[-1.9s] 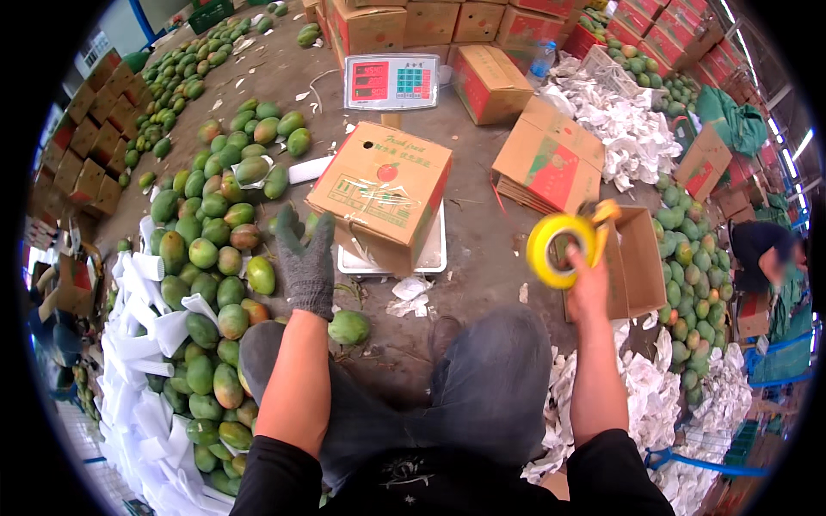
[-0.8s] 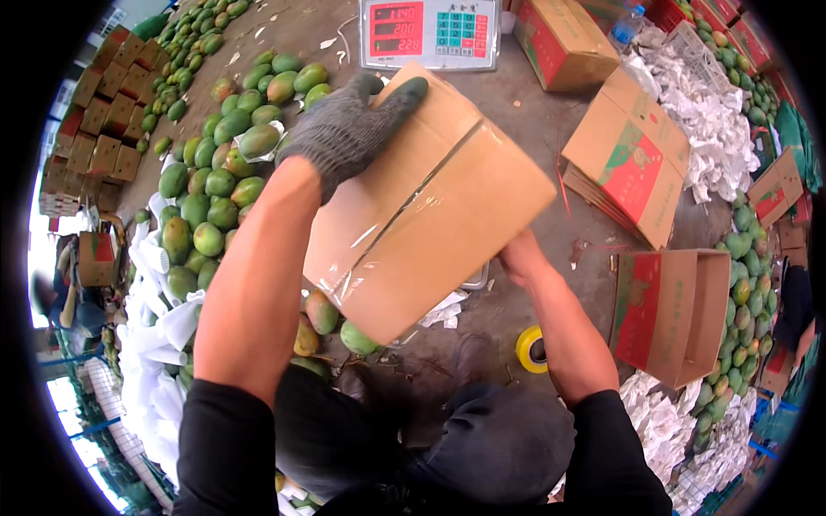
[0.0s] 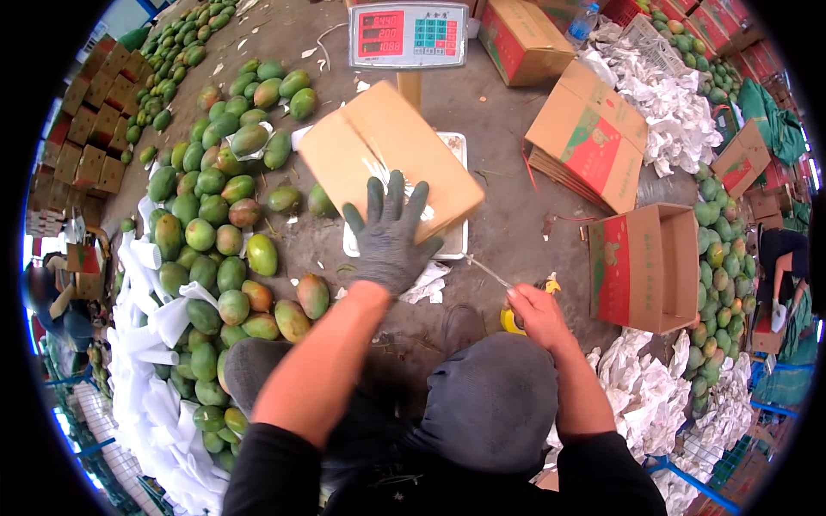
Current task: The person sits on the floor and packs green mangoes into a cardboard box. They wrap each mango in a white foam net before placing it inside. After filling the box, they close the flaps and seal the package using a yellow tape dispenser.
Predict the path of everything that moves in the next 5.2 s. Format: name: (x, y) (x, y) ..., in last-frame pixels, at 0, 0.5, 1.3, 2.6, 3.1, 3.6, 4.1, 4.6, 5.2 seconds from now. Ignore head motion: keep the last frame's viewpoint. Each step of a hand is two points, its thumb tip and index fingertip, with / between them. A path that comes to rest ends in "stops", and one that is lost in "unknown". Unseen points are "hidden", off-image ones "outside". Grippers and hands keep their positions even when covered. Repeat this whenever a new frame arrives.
strip of clear tape: (490, 272) (543, 359) (388, 298) (367, 425) (340, 378) (363, 368) (381, 360) (519, 381) (565, 485)
left hand: (429, 243)/(417, 187) (424, 189)/(410, 140) (293, 263)/(293, 261) (297, 388)/(309, 337) (285, 325)/(335, 301) (373, 341)/(401, 329) (366, 301)/(389, 292) (466, 433)/(488, 388) (538, 402)/(564, 364)
right hand: (509, 293)/(510, 310) (561, 376)/(561, 390) (517, 349)/(513, 339) (342, 413)/(369, 410) (329, 412)/(339, 403) (346, 371)/(355, 364) (387, 454)/(400, 436) (508, 446)/(524, 401) (570, 500)/(591, 483)

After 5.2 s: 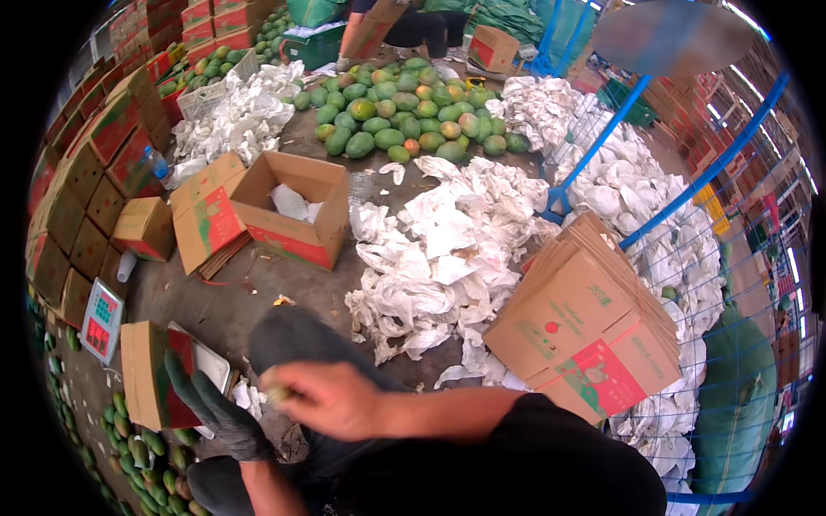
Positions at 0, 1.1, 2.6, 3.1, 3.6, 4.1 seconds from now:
closed printed cardboard box: (155, 374) (155, 380) (150, 375) (148, 366) (148, 368) (178, 404)
yellow tape dispenser: (276, 329) (276, 329) (216, 330) (204, 339) (229, 348) (246, 344)
left hand: (200, 383)/(171, 360) (169, 393)/(133, 377) (194, 374)/(175, 349) (189, 368)/(172, 344) (183, 354)/(165, 336) (130, 426)/(146, 431)
right hand: (288, 396)/(274, 370) (324, 326)/(321, 312) (222, 314)/(222, 312) (206, 322)/(203, 323) (229, 333)/(224, 332) (246, 336)/(241, 335)

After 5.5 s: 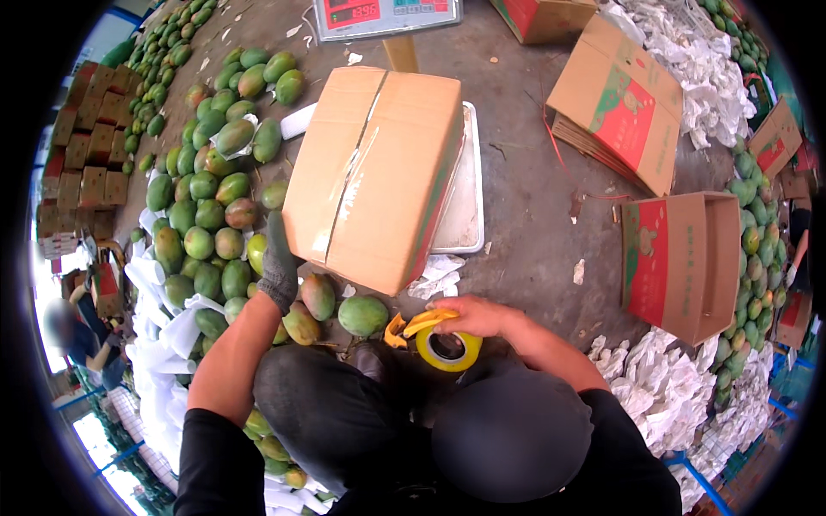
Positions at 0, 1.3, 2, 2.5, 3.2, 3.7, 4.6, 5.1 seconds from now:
closed printed cardboard box: (373, 177) (383, 180) (383, 180) (383, 180) (383, 180) (383, 180) (382, 166) (398, 172)
yellow tape dispenser: (444, 341) (544, 342) (533, 350) (544, 343) (534, 346) (527, 345) (566, 254) (563, 148)
left hand: (294, 229)/(287, 212) (504, 339)/(509, 312) (458, 226)/(458, 218) (469, 338)/(463, 324) (526, 342)/(529, 284) (523, 289)/(516, 289) (334, 188)/(263, 208) (321, 213)/(295, 212)
right hand: (440, 331)/(431, 312) (577, 324)/(546, 315) (563, 328)/(527, 324) (573, 328)/(541, 320) (569, 326)/(541, 323) (557, 322)/(529, 320) (603, 260)/(597, 241) (519, 149)/(478, 91)

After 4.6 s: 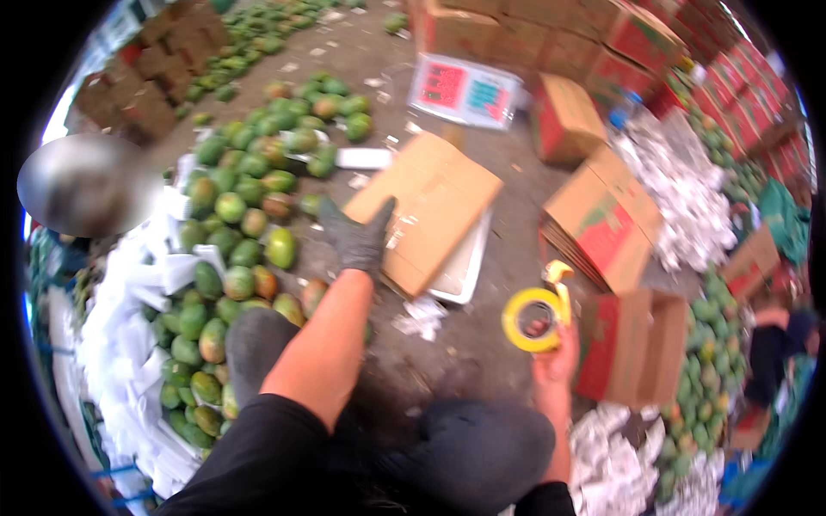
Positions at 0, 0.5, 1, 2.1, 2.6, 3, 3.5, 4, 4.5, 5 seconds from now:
closed printed cardboard box: (423, 210) (429, 221) (433, 179) (459, 204) (442, 206) (422, 192) (414, 202) (422, 203) stops
yellow tape dispenser: (536, 316) (550, 228) (501, 298) (540, 265) (513, 333) (521, 329) (458, 310) (515, 345) (391, 353) (429, 354)
left hand: (394, 206)/(329, 198) (370, 223)/(344, 216) (517, 223)/(534, 200) (446, 274)/(496, 265) (514, 245)/(508, 219) (445, 128)/(427, 144) (350, 223)/(357, 247) (420, 294)/(418, 276) (451, 326)/(460, 290) (458, 344)/(474, 308)
right hand: (564, 324)/(562, 311) (522, 230)/(506, 183) (486, 304)/(488, 286) (551, 278)/(547, 265) (528, 334)/(520, 315) (534, 331)/(527, 311) (459, 289)/(450, 283) (562, 328)/(525, 314) (475, 299)/(445, 306) (481, 260)/(470, 226)

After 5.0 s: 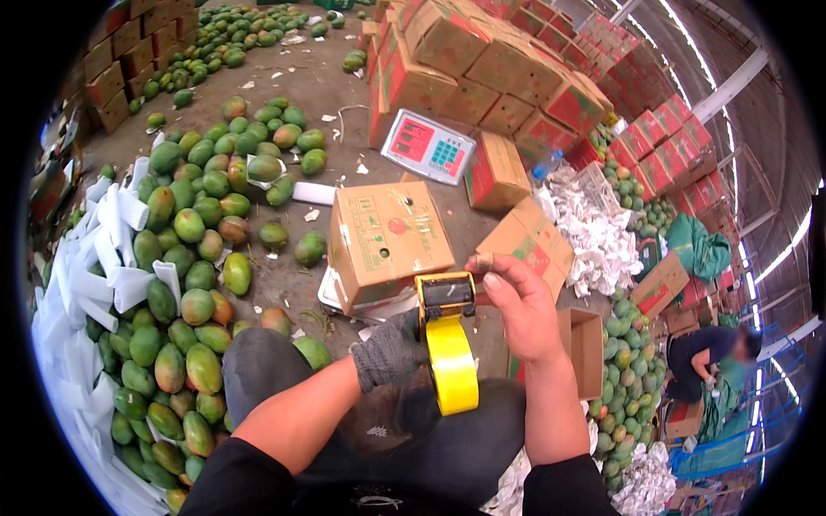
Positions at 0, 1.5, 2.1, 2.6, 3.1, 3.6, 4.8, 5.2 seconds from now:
closed printed cardboard box: (387, 243) (387, 243) (387, 243) (387, 243) (382, 248) (377, 246) (496, 213) (485, 185)
yellow tape dispenser: (449, 348) (462, 362) (458, 374) (462, 320) (479, 355) (468, 398) stops
left hand: (446, 350)/(452, 323) (464, 365)/(476, 331) (455, 372)/(472, 342) (474, 324)/(478, 307) (363, 249)/(331, 221) (347, 211)/(340, 208) (468, 239)/(464, 236) (456, 220)/(441, 219)
right hand: (488, 280)/(475, 260) (496, 293)/(491, 291) (508, 283)/(500, 289) (469, 339)/(456, 321) (478, 362)/(480, 363) (468, 346)/(476, 341) (493, 216)/(504, 192) (482, 211)/(501, 187)

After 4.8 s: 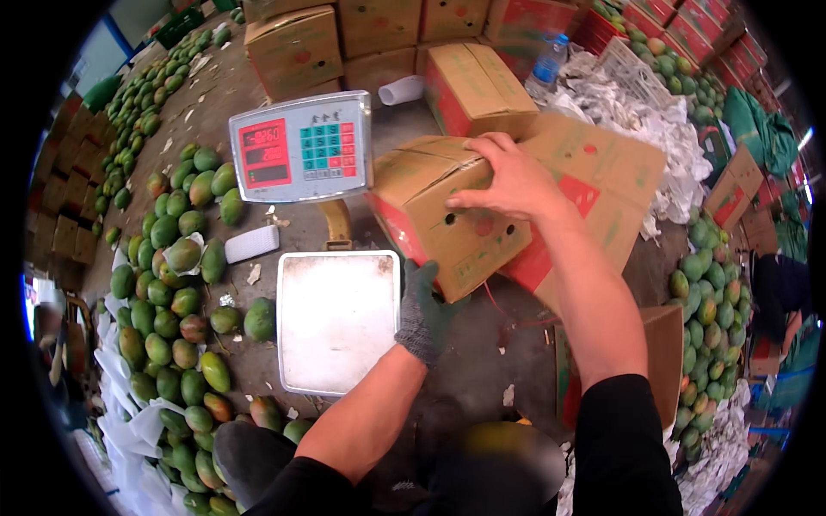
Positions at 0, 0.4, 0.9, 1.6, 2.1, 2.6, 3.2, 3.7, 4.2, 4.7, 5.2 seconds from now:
closed printed cardboard box: (449, 213) (425, 149) (408, 115) (392, 137) stops
foldable printed cardboard carton: (594, 193) (594, 193) (594, 193) (545, 230) (645, 449) outside outside outside outside (235, 483) (219, 498)
left hand: (427, 262)/(428, 245) (420, 208)/(402, 208) (296, 322)/(265, 323) (294, 329)/(293, 335) (242, 333)/(188, 293) (215, 493)/(182, 469) (215, 402)/(232, 377) (175, 387)/(180, 354) (206, 411)/(191, 375) (313, 400)/(303, 386) (273, 484)/(279, 436)
right hand: (455, 209)/(470, 145) (451, 183)/(468, 130) (431, 156)/(430, 123) (563, 271)/(568, 237) (717, 499)/(742, 459) outside (355, 503)/(318, 493) outside (321, 449)/(357, 437) (336, 429)/(362, 420) (295, 386)/(311, 386)

